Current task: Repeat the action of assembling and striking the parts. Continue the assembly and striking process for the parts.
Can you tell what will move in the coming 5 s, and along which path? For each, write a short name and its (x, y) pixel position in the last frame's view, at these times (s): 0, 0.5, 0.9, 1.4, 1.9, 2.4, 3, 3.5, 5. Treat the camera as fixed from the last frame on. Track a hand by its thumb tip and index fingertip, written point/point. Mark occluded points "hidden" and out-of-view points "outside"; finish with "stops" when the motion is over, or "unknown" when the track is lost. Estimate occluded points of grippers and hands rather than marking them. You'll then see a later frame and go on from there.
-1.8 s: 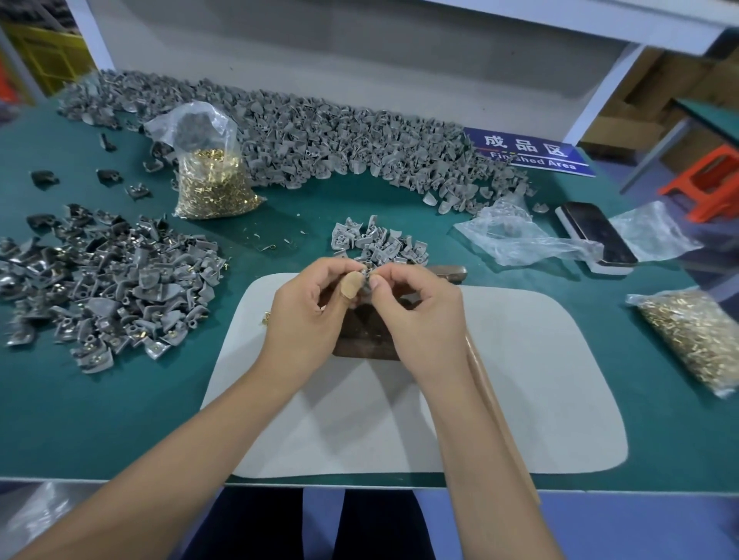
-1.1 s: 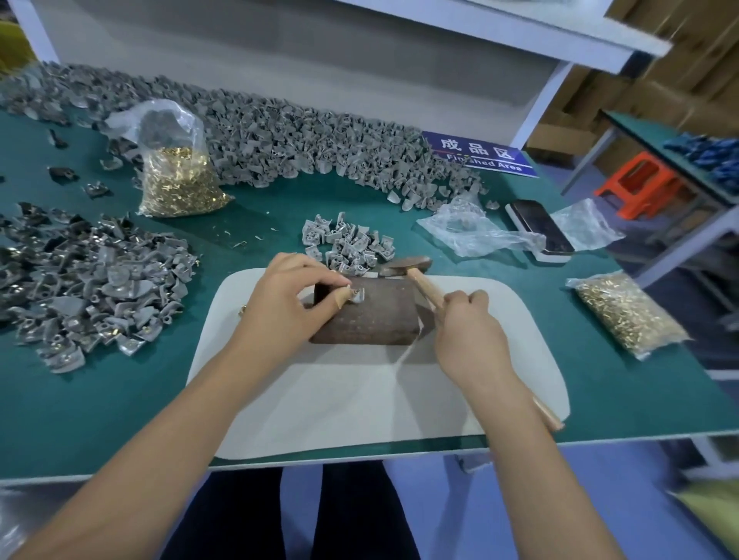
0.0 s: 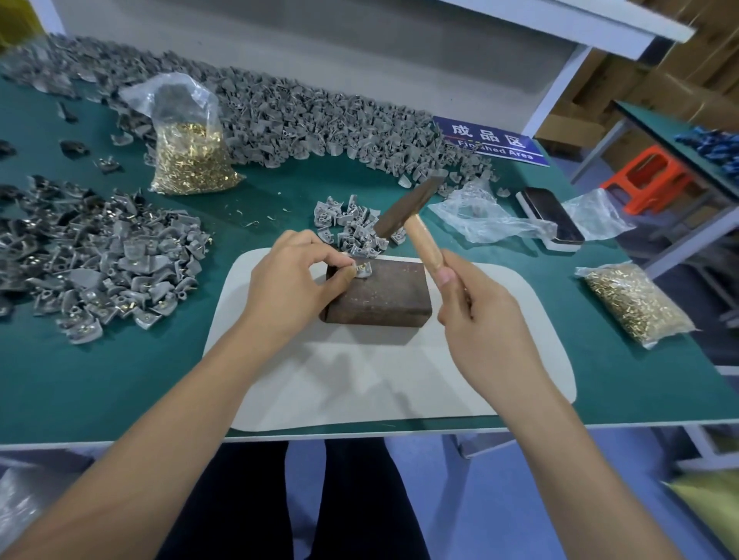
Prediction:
wooden-handled hammer: (430, 252) (409, 270) (415, 265) (415, 275) (416, 275) (447, 287) (448, 305) stops
small grey plastic part: (363, 269) (362, 270) (362, 267) (362, 266) (362, 267) (368, 263) (156, 239) hidden hidden
left hand: (354, 267)/(352, 266) (355, 267)/(350, 268) (355, 266)/(348, 269) (353, 265)/(348, 269) (353, 265)/(349, 268) (354, 264)/(355, 262) (153, 241)/(155, 245) (103, 233)/(95, 227) (341, 227)/(352, 250)
right hand: (446, 271)/(428, 286) (432, 284)/(413, 298) (431, 286)/(414, 288) (437, 287)/(418, 293) (434, 284)/(415, 285) (461, 310)/(437, 264) (214, 256)/(203, 240) (215, 243)/(203, 243) (347, 238)/(343, 220)

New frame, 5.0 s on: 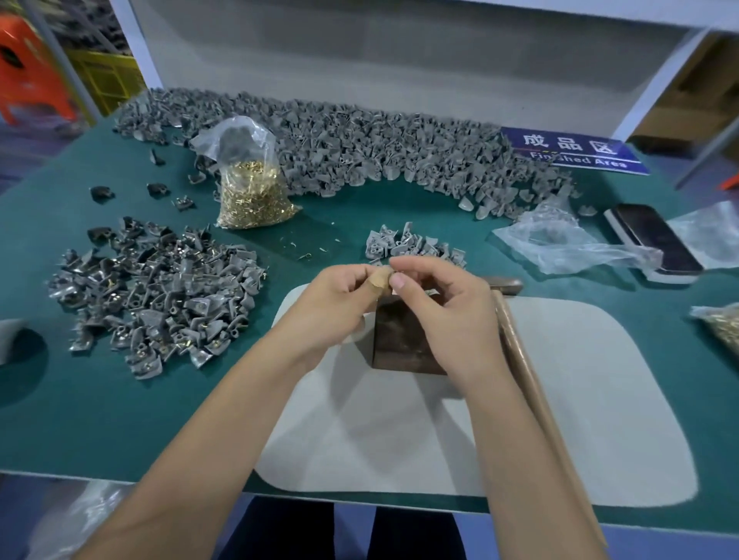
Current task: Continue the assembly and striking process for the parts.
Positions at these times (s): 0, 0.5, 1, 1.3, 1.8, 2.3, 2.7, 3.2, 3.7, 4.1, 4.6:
small grey plastic part: hidden hidden (387, 256) (386, 291) (411, 311) (408, 322) (403, 320) (400, 319) (401, 320) (396, 318) (395, 317)
left hand: (390, 266)/(402, 290) (387, 277)/(388, 260) (376, 261)/(384, 258) (371, 295)/(383, 286) (395, 310)/(405, 301) (400, 324)/(402, 318) (393, 318)/(398, 312) (391, 318)/(394, 313) stops
right hand: (396, 279)/(391, 261) (429, 262)/(429, 256) (426, 265)/(421, 247) (424, 266)/(419, 256) (428, 306)/(416, 294) (428, 323)/(422, 323) (424, 320)/(417, 320) (413, 316)/(408, 318) (407, 316)/(400, 322) (410, 317)/(402, 326) (401, 305)/(397, 320)

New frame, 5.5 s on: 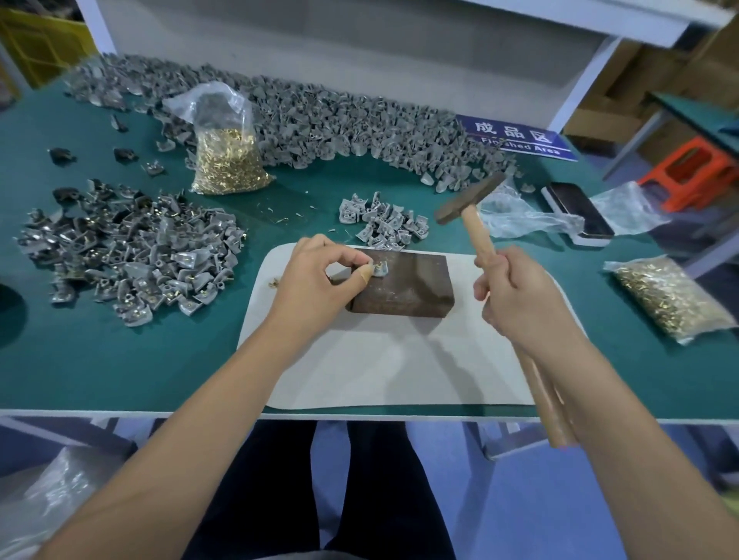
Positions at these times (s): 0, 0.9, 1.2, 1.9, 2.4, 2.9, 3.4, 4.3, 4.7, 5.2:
wooden-handled hammer: (486, 251) (439, 242) (436, 244) (471, 253) (490, 313) stops
small grey plastic part: (380, 269) (381, 268) (381, 268) (380, 268) (373, 256) (205, 235) hidden hidden hidden hidden
left hand: (371, 266)/(373, 265) (374, 267)/(372, 267) (374, 265)/(372, 268) (369, 267)/(369, 267) (361, 257)/(362, 255) (191, 234)/(189, 233) (258, 268)/(261, 264) (282, 266)/(283, 269) (326, 237)/(330, 240) (324, 244)/(326, 246)
right hand: (494, 256)/(480, 270) (452, 254)/(437, 252) (448, 259)/(435, 257) (480, 268)/(475, 249) (401, 255)/(392, 247) (239, 238)/(232, 238) (337, 231)/(331, 244) (349, 237)/(348, 256) (339, 242)/(333, 233) (337, 244)/(333, 245)

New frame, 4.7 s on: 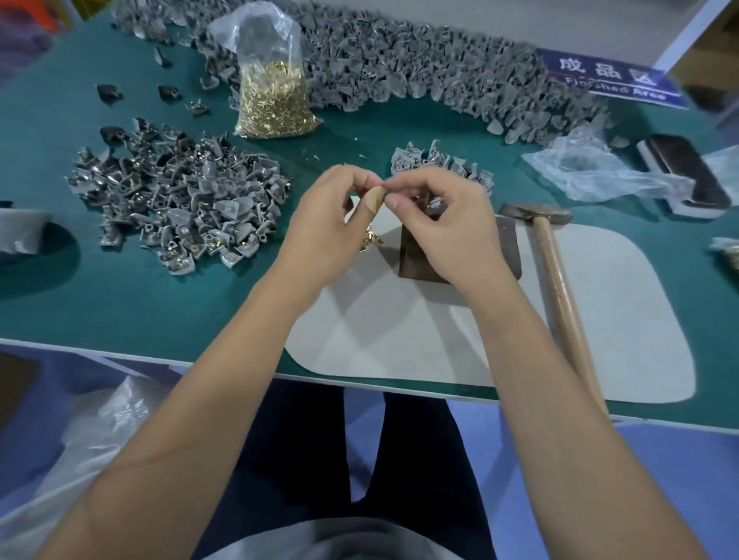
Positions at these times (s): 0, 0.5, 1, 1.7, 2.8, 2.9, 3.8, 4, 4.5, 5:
left hand: (377, 189)/(382, 193) (375, 197)/(376, 199) (335, 198)/(343, 197) (398, 167)/(401, 151) (472, 201)/(513, 163) (471, 203)/(509, 175) (492, 182)/(499, 168) (518, 198)/(529, 178) (484, 190)/(502, 199) (480, 152)/(489, 149)
right hand: (392, 196)/(386, 185) (390, 198)/(385, 199) (416, 200)/(422, 201) (470, 167)/(472, 163) (513, 149)/(510, 142) (512, 148)/(504, 145) (566, 188)/(574, 183) (562, 189)/(571, 183) (543, 168)/(540, 164) (526, 168)/(525, 166)

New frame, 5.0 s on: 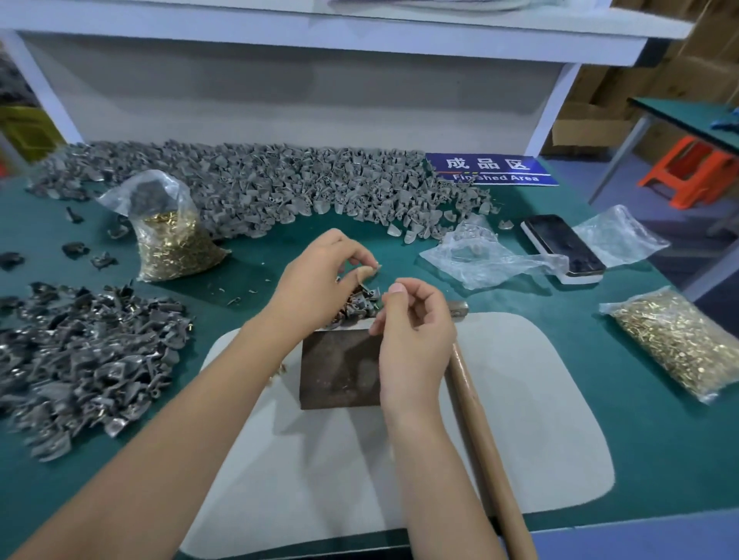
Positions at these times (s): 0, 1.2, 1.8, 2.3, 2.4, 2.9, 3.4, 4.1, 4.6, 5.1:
wooden-handled hammer: (470, 410) (470, 410) (470, 410) (470, 410) (470, 410) (470, 410) (470, 410) (448, 363) (474, 316) (394, 353)
small grey plastic part: (374, 271) (352, 281) (315, 316) (311, 320) (308, 321) (309, 322) (309, 319) (344, 350) (335, 345) (336, 346)
left hand: (367, 269)/(374, 266) (344, 276)/(356, 265) (301, 314)/(309, 303) (301, 319)/(301, 311) (299, 321)/(301, 311) (300, 321)/(299, 314) (300, 317)/(302, 308) (331, 347)/(333, 344) (323, 346)/(324, 348) (323, 349)/(327, 346)
right hand: (399, 287)/(398, 285) (371, 289)/(371, 284) (333, 308)/(325, 301) (321, 322)/(312, 318) (319, 324)/(308, 321) (320, 318)/(311, 318) (321, 316)/(313, 311) (407, 311)/(422, 350) (486, 329)/(474, 346) (407, 367)/(395, 360)

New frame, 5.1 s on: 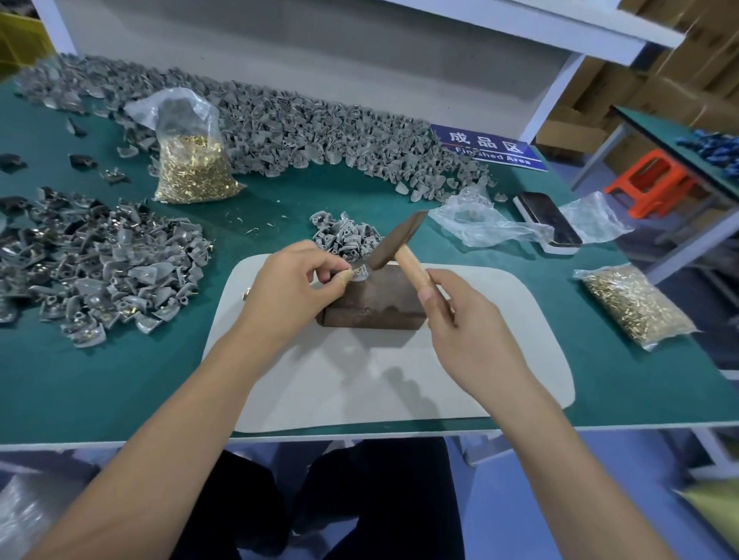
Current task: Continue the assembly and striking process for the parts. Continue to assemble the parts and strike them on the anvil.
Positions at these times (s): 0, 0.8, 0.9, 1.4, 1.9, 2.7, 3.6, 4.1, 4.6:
wooden-handled hammer: (417, 276) (413, 266) (405, 274) (403, 272) (412, 266) (406, 277) (472, 329) stops
small grey plastic part: (359, 272) (360, 273) (359, 276) (360, 275) (360, 272) (358, 275) (330, 266) (93, 262) (116, 284)
left hand: (346, 274)/(351, 272) (347, 275)/(352, 272) (346, 275)/(351, 271) (350, 273)/(348, 275) (347, 273)/(348, 275) (345, 271)/(345, 275) (315, 271)/(315, 274) (78, 271)/(78, 274) (91, 277)/(94, 267)
right hand: (428, 288)/(415, 284) (419, 286)/(407, 275) (416, 287)/(400, 272) (412, 282)/(398, 263) (422, 283)/(410, 262) (418, 283)/(404, 259) (347, 254)/(354, 271) (164, 274)/(148, 272) (132, 280)/(127, 275)

